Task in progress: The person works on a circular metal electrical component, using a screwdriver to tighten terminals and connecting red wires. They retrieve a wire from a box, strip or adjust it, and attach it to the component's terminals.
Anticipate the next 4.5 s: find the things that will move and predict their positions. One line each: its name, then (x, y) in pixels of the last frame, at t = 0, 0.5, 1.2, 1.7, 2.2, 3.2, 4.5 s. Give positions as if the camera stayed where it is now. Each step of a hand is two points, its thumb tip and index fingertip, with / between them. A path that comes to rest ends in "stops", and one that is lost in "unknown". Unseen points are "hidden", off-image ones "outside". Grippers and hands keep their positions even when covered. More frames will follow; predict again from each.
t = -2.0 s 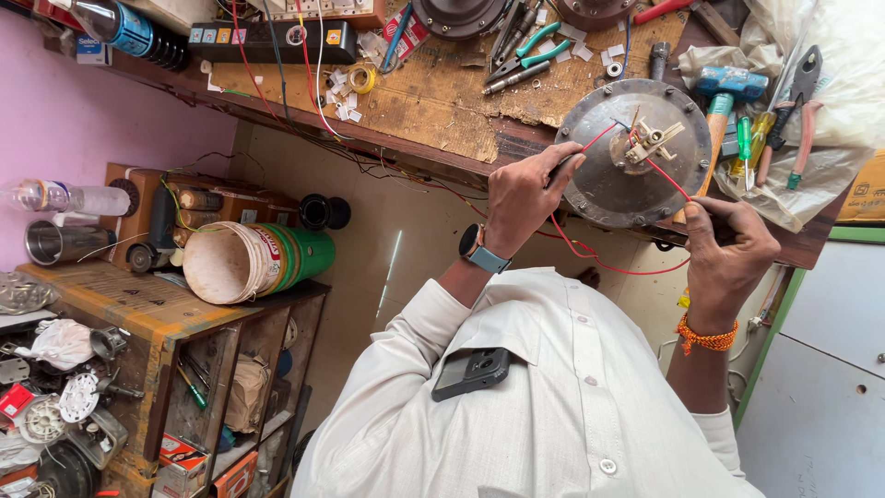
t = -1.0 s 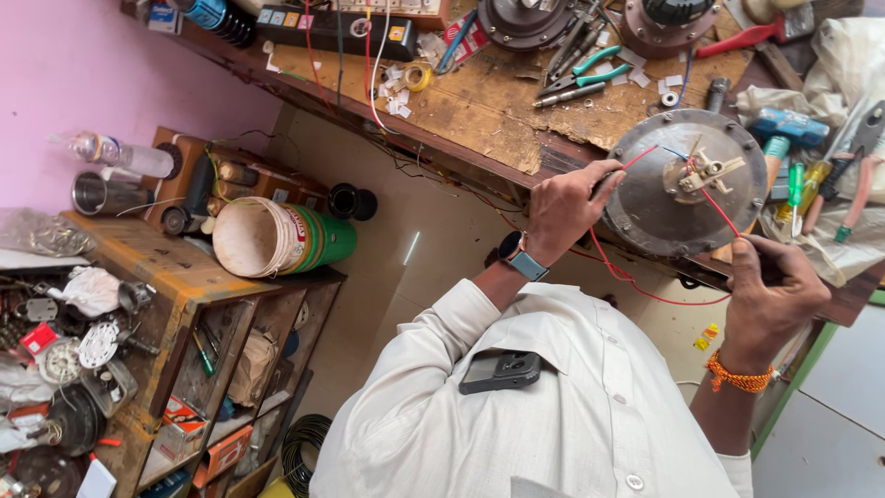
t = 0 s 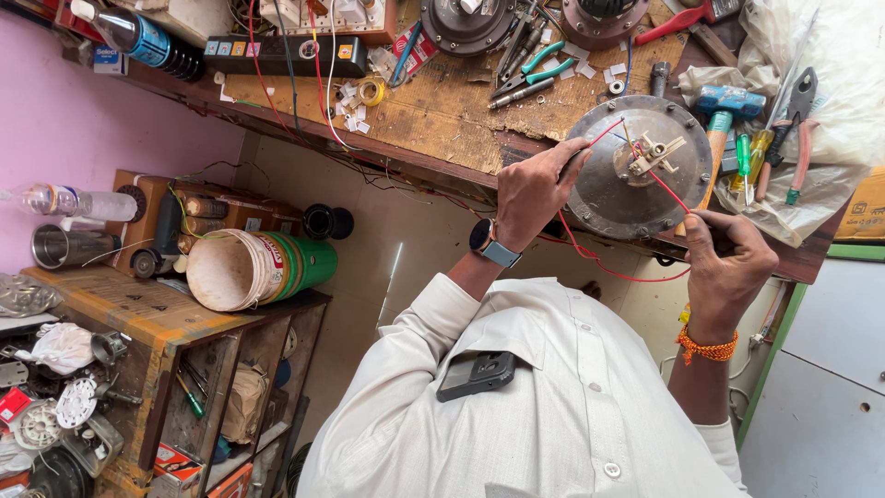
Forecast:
red test lead wire: (595, 141) (590, 139) (573, 144) (590, 157) (576, 149) (309, 0) hidden
long red test lead wire: (686, 210) (684, 210) (683, 216) (673, 216) (667, 218) (581, 156) (429, 228)
left hand: (588, 156)/(583, 139) (584, 152)/(580, 136) (565, 150)/(558, 140) (586, 169)/(580, 153) (572, 159)/(566, 147) outside (294, 117)/(302, 107)
right hand: (690, 215)/(693, 219) (689, 216)/(691, 220) (685, 220)/(689, 221) (674, 222)/(678, 221) (667, 223)/(675, 221) (525, 145)/(521, 158) (654, 278)/(647, 271)

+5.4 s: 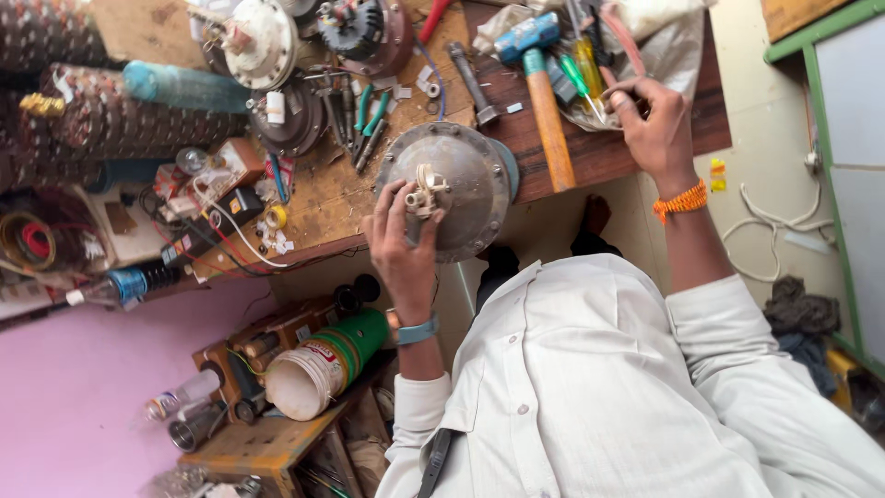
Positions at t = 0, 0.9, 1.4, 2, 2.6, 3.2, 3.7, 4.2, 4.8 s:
green-handled screwdriver: (578, 83) (578, 83) hidden hidden (680, 90) (604, 106) (505, 200) (488, 211) (482, 186)
cream plastic terminal connector with clip: (427, 195) (436, 188) (440, 188) (446, 170) (444, 166) (441, 176) (438, 189) (439, 186) (441, 173)
left hand: (441, 214)/(411, 184) (451, 197)/(424, 186) (450, 208)/(425, 187) (457, 186)/(435, 157) (462, 167)/(434, 158) (457, 180)/(430, 168) (458, 200)/(427, 182) (459, 193)/(428, 182) (459, 178)/(432, 169)
right hand: (617, 94)/(613, 92) (581, 71)/(583, 41) (570, 75)/(574, 41) (568, 51)/(545, 6) (698, 38)/(672, 30) (635, 92)/(612, 78) (506, 194)/(506, 178) (495, 208)/(493, 188) (499, 181)/(510, 157)

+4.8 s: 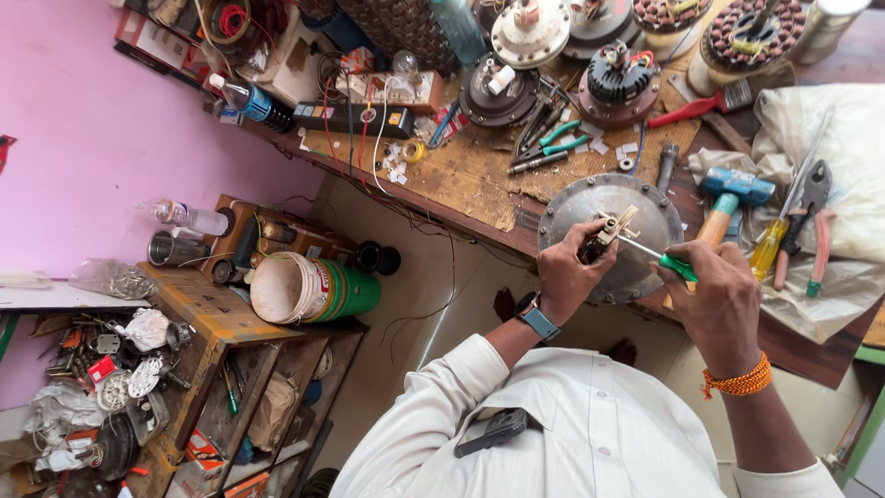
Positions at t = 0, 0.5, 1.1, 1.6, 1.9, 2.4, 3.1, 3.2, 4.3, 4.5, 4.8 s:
right hand: (651, 267)/(672, 258) (647, 273)/(670, 240) (665, 259)/(663, 266) (660, 262)/(663, 277) (658, 265)/(671, 249) (654, 266)/(668, 250) (663, 257)/(662, 278) (661, 260)/(663, 272) (663, 263)/(667, 270) (657, 266)/(670, 266) (657, 264)/(668, 250)

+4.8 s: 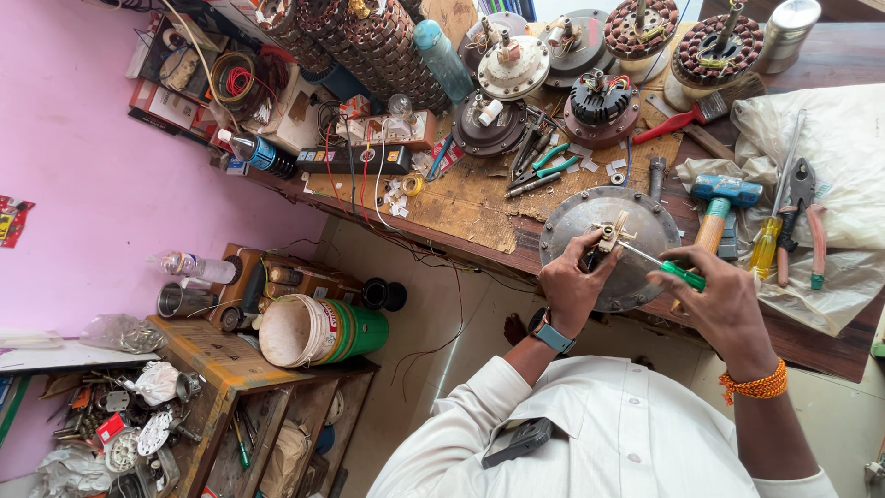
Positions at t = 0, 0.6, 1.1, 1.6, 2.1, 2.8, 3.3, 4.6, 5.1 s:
green-handled screwdriver: (668, 267) (666, 265) (661, 274) (654, 275) (656, 278) (755, 336) (744, 353) (643, 284) (618, 280)
cream plastic terminal connector with clip: (611, 235) (609, 235) (600, 244) (601, 240) (615, 239) (629, 221) (626, 205) (601, 241) (588, 234)
left hand: (619, 249)/(599, 229) (616, 248)/(596, 230) (605, 259)/(586, 238) (609, 260)/(586, 231) (609, 269)/(633, 241) (640, 252)/(637, 230) (630, 214)/(628, 201) (613, 253)/(605, 227) (603, 248)/(591, 226)
right hand: (659, 273)/(668, 258) (655, 274)/(670, 256) (644, 282)/(667, 270) (643, 279)/(663, 276) (645, 279)/(652, 267) (753, 330)/(746, 331) (745, 348)/(738, 347) (634, 285)/(649, 272) (610, 281)/(625, 271)

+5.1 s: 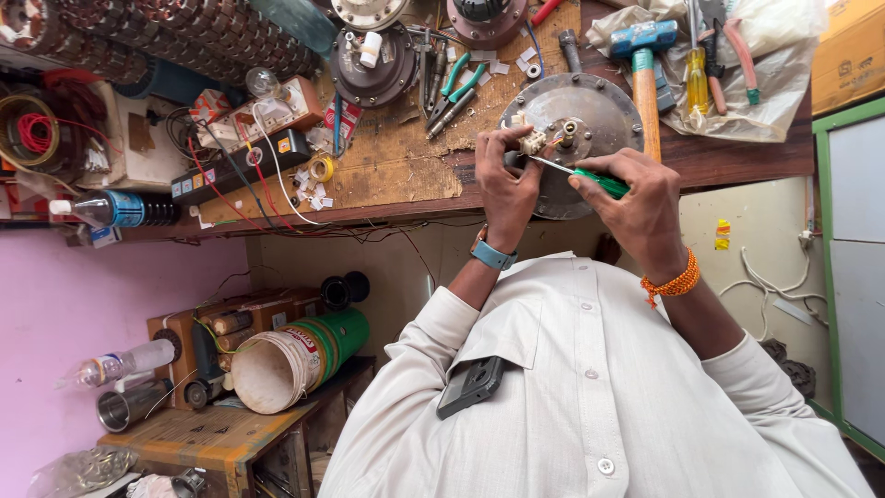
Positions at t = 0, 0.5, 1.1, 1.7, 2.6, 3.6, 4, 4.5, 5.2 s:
green-handled screwdriver: (582, 174) (588, 172) (583, 164) (585, 153) (539, 150) (526, 139) (516, 140) (515, 140) (548, 151)
cream plastic terminal connector with clip: (530, 138) (531, 143) (534, 141) (538, 136) (524, 133) (531, 134) (534, 131) (534, 130) (511, 115)
left hand: (550, 147)/(529, 129) (552, 149)/(529, 135) (548, 145)/(531, 122) (551, 143)/(534, 119) (547, 146)/(527, 128) (554, 142)/(533, 125) (555, 142)/(535, 123) (559, 136)/(535, 122) (534, 118)/(516, 104)
right hand: (575, 178)/(586, 162) (580, 178)/(593, 164) (580, 168)/(591, 145) (589, 155)/(618, 153) (567, 165)/(585, 157) (558, 152)/(602, 154) (562, 149)/(600, 152) (560, 151)/(602, 156) (602, 146)/(600, 137)

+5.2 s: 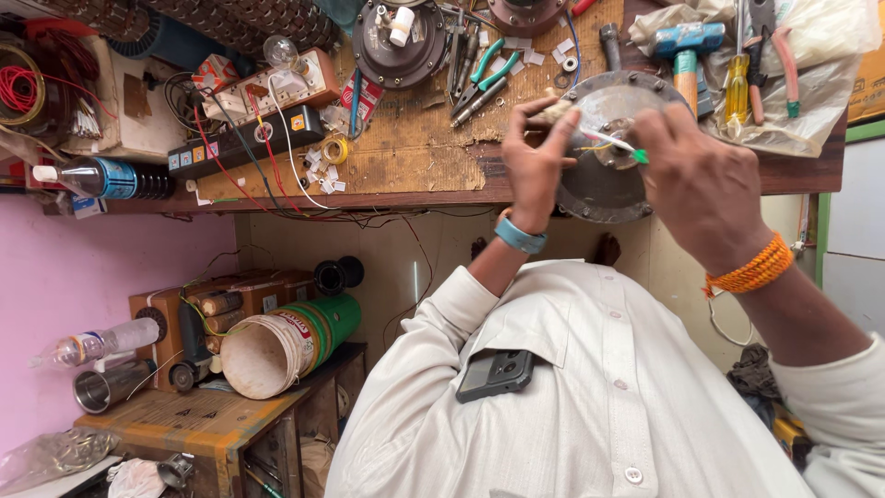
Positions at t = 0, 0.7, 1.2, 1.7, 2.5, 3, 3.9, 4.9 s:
green-handled screwdriver: (636, 154) (725, 239) (686, 137) (680, 134) hidden hidden hidden hidden
cream plastic terminal connector with clip: (556, 109) (431, 149) (430, 143) stops
left hand: (575, 114)/(556, 98) (441, 145)/(422, 134) (489, 109)/(487, 98) (601, 148)/(606, 126) (604, 137)/(594, 114) (570, 153)/(572, 140) (565, 158)/(563, 131) (559, 160)/(565, 141)
right hand: (653, 149)/(652, 140) (713, 248)/(719, 235) (674, 140)/(689, 109) (714, 172)/(704, 166) (619, 120)/(616, 112) (614, 127)/(616, 123) (601, 144)/(599, 132) (611, 155)/(604, 147)

